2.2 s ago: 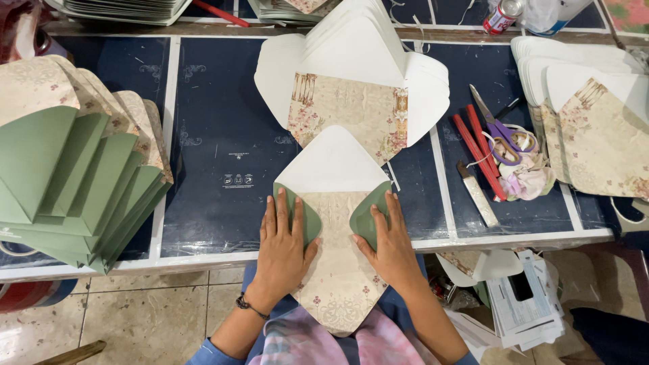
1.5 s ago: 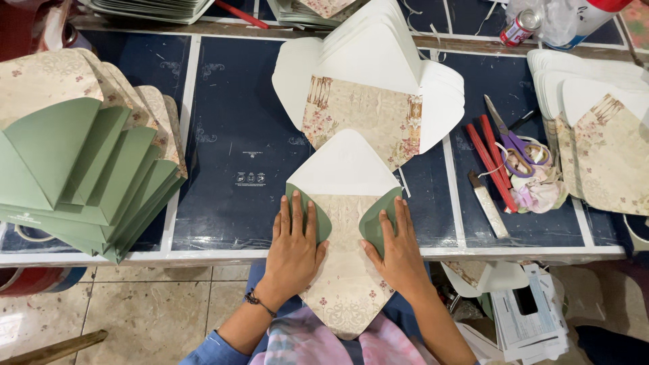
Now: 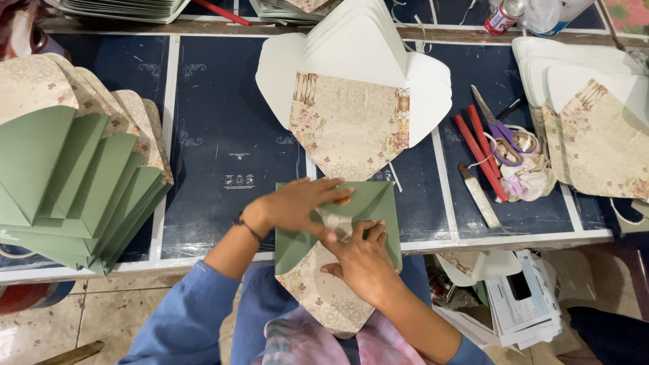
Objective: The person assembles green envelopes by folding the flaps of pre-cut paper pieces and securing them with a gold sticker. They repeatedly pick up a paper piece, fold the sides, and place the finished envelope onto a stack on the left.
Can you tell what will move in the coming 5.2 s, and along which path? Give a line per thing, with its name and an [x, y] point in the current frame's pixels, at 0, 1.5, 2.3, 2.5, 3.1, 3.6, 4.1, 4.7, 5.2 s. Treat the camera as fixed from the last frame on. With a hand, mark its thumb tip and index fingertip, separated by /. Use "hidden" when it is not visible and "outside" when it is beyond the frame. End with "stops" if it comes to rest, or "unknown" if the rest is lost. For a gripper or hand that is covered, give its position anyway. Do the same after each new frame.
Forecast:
green envelope with floral lining: [337, 243] [328, 217] outside stops
green envelope with floral lining: [352, 104] [352, 104] [349, 132] [337, 202] [337, 237] stops
left hand: [336, 234]/[351, 193] [269, 205]/[270, 185] [84, 168]/[42, 158] [298, 189]/[274, 150] [291, 197]/[277, 184] [287, 201]/[276, 190] [259, 218]/[261, 192] [326, 250]/[303, 210] [316, 247]/[303, 213]
right hand: [324, 266]/[321, 229] [419, 197]/[411, 185] [421, 157]/[421, 176] [419, 225]/[418, 247] [396, 200]/[401, 186] [390, 201]/[396, 192] [408, 212]/[418, 191] [353, 249]/[370, 217] [358, 246]/[369, 216]

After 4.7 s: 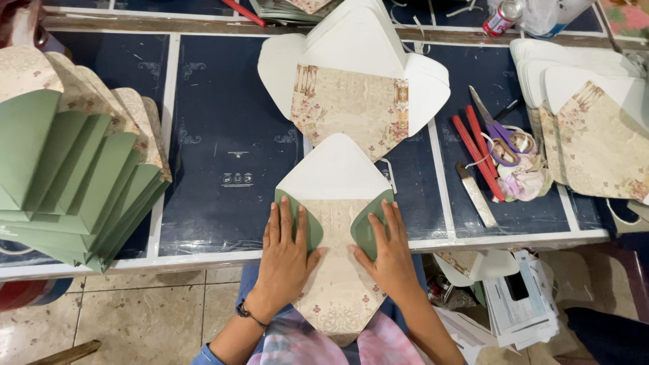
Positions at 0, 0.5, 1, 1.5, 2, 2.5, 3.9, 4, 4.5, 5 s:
green envelope with floral lining: [337, 238] [336, 239] [336, 238] [336, 247] [335, 249] [329, 253] [29, 122] stops
green envelope with floral lining: [352, 95] [352, 95] [352, 95] [352, 95] [352, 95] [352, 95] [356, 91] [356, 90] [352, 154] [357, 134]
left hand: [325, 248]/[302, 208] [315, 245]/[302, 211] [306, 243]/[302, 210] [333, 216]/[341, 187] [343, 237]/[351, 206] [318, 234]/[305, 188] [63, 194]/[29, 192] [63, 194]/[29, 192] [283, 179]/[287, 162] [260, 141]/[236, 111]
right hand: [352, 247]/[369, 216] [357, 244]/[368, 215] [336, 256]/[346, 214] [320, 270]/[321, 230] [341, 227]/[345, 202] [353, 225]/[372, 188] [420, 122]/[421, 133] [419, 119]/[421, 132] [424, 184]/[422, 194] [437, 161]/[441, 161]

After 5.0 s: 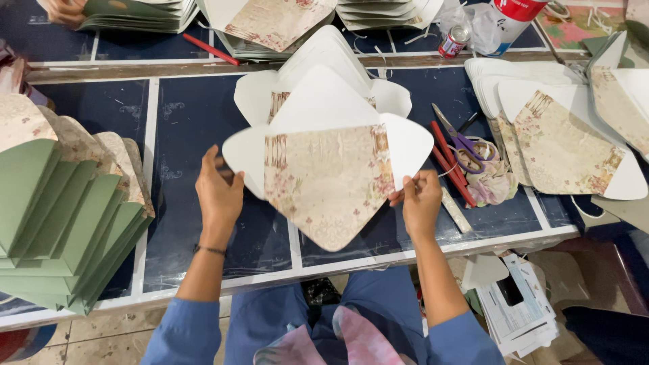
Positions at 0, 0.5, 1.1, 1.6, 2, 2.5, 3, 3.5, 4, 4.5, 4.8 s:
green envelope with floral lining: [328, 160] [322, 126] [322, 125] [318, 212] [320, 244] [320, 257] [320, 256] stops
left hand: [237, 174]/[212, 148] [250, 136]/[238, 105] [257, 136]/[240, 120] [239, 184]/[243, 163] [265, 214]/[260, 195] [262, 234]/[256, 213] [257, 237]/[258, 218] [242, 250]/[231, 215] [300, 263]/[273, 223] [296, 268]/[276, 232] [293, 269]/[278, 234]
right hand: [407, 178]/[410, 178] [384, 152]/[394, 137] [393, 139]/[396, 137] [398, 226]/[405, 224] [404, 246]/[436, 223] [367, 220]/[373, 206] [368, 220]/[373, 208] [388, 229]/[394, 205] [337, 262]/[352, 223] [333, 261]/[347, 226] [334, 263]/[346, 228]

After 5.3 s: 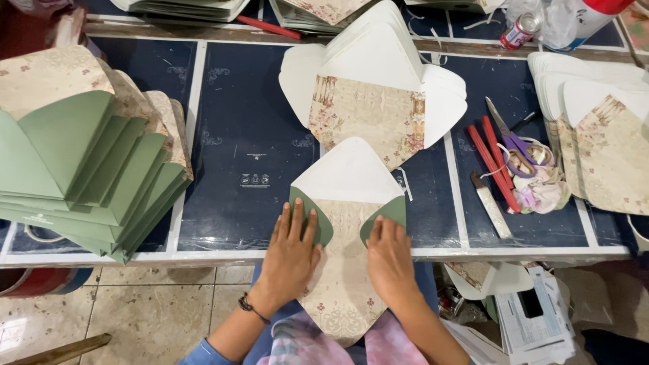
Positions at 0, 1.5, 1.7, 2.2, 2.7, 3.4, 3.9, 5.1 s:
green envelope with floral lining: [348, 239] [346, 248] [347, 248] [347, 256] outside [50, 142] [74, 143] [88, 154]
stack of folded green envelopes: [95, 160] [95, 160] [95, 160] [95, 160] [95, 160] [95, 160] [110, 169] [120, 173]
left hand: [317, 242]/[314, 211] [346, 234]/[339, 193] [329, 226]/[311, 188] [331, 226]/[325, 202] outside [9, 161]/outside [19, 172]/[12, 151] [40, 185]/[37, 138]
right hand: [376, 246]/[378, 222] [351, 227]/[370, 193] [375, 226]/[398, 193] [411, 217]/[417, 188] [414, 214]/[424, 186] [402, 217]/[408, 202] [165, 209]/[186, 198] [144, 180]/[184, 177]

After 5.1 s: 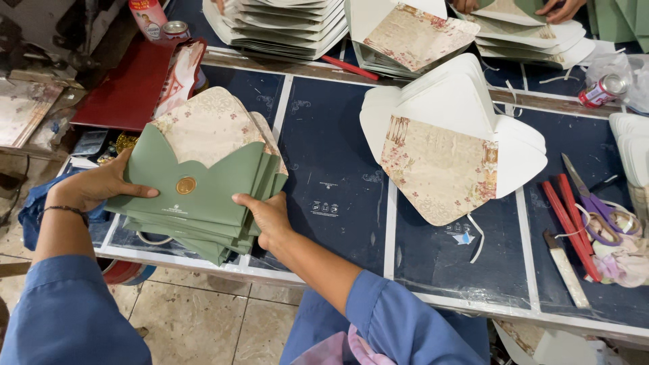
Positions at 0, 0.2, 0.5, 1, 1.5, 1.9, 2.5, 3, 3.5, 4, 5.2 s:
green envelope with floral lining: [193, 167] [199, 171] [245, 167] [352, 246] [355, 234] [347, 249] [362, 264] [371, 255] [370, 266] [354, 271] [374, 266]
stack of folded green envelopes: [201, 182] [204, 185] [255, 170] [354, 225] [352, 215] [346, 224] [364, 231] [375, 241] [372, 236] [354, 240] [371, 244]
left hand: [154, 190]/[154, 148] [156, 179]/[157, 154] [181, 170]/[194, 152] [311, 243]/[287, 157] [307, 232]/[282, 180] [312, 251]/[297, 252] [326, 263]/[323, 245] [326, 233]/[310, 221] [334, 268]/[313, 220] [323, 274]/[323, 255] [337, 274]/[333, 248]
right hand: [235, 196]/[263, 196] [248, 206]/[268, 190] [319, 221]/[337, 179] [394, 269]/[441, 196] [386, 250]/[407, 225] [390, 267]/[391, 256] [396, 277]/[393, 271] [397, 269]/[399, 265] [401, 275]/[426, 291] [402, 283]/[400, 274] [413, 289]/[416, 277]

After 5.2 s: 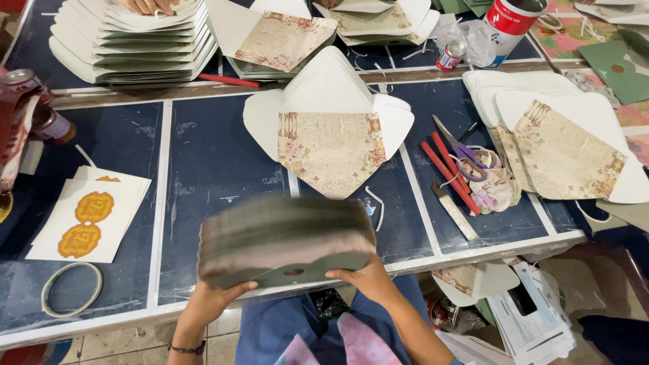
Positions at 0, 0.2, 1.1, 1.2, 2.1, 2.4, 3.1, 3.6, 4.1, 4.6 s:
green envelope with floral lining: [289, 264] [287, 226] [331, 214] [329, 216] [322, 231] [335, 229] [281, 222] [211, 224] outside outside
stack of folded green envelopes: [287, 243] [287, 226] [331, 214] [329, 216] [322, 231] [333, 229] [281, 222] [211, 224] outside outside
left hand: [254, 283]/[248, 259] [243, 277]/[235, 249] [304, 272]/[289, 249] [301, 276]/[287, 252] [263, 265]/[267, 248] [228, 282]/[250, 244] [248, 263]/[239, 245] [172, 260]/[163, 245] outside outside
right hand: [327, 273]/[329, 261] [336, 268]/[344, 241] [353, 267]/[358, 245] [369, 260]/[378, 242] [369, 273]/[368, 248] [377, 270]/[374, 248] [316, 294]/[322, 264] [358, 249]/[360, 231] [365, 246]/[364, 244] [367, 246]/[365, 243]

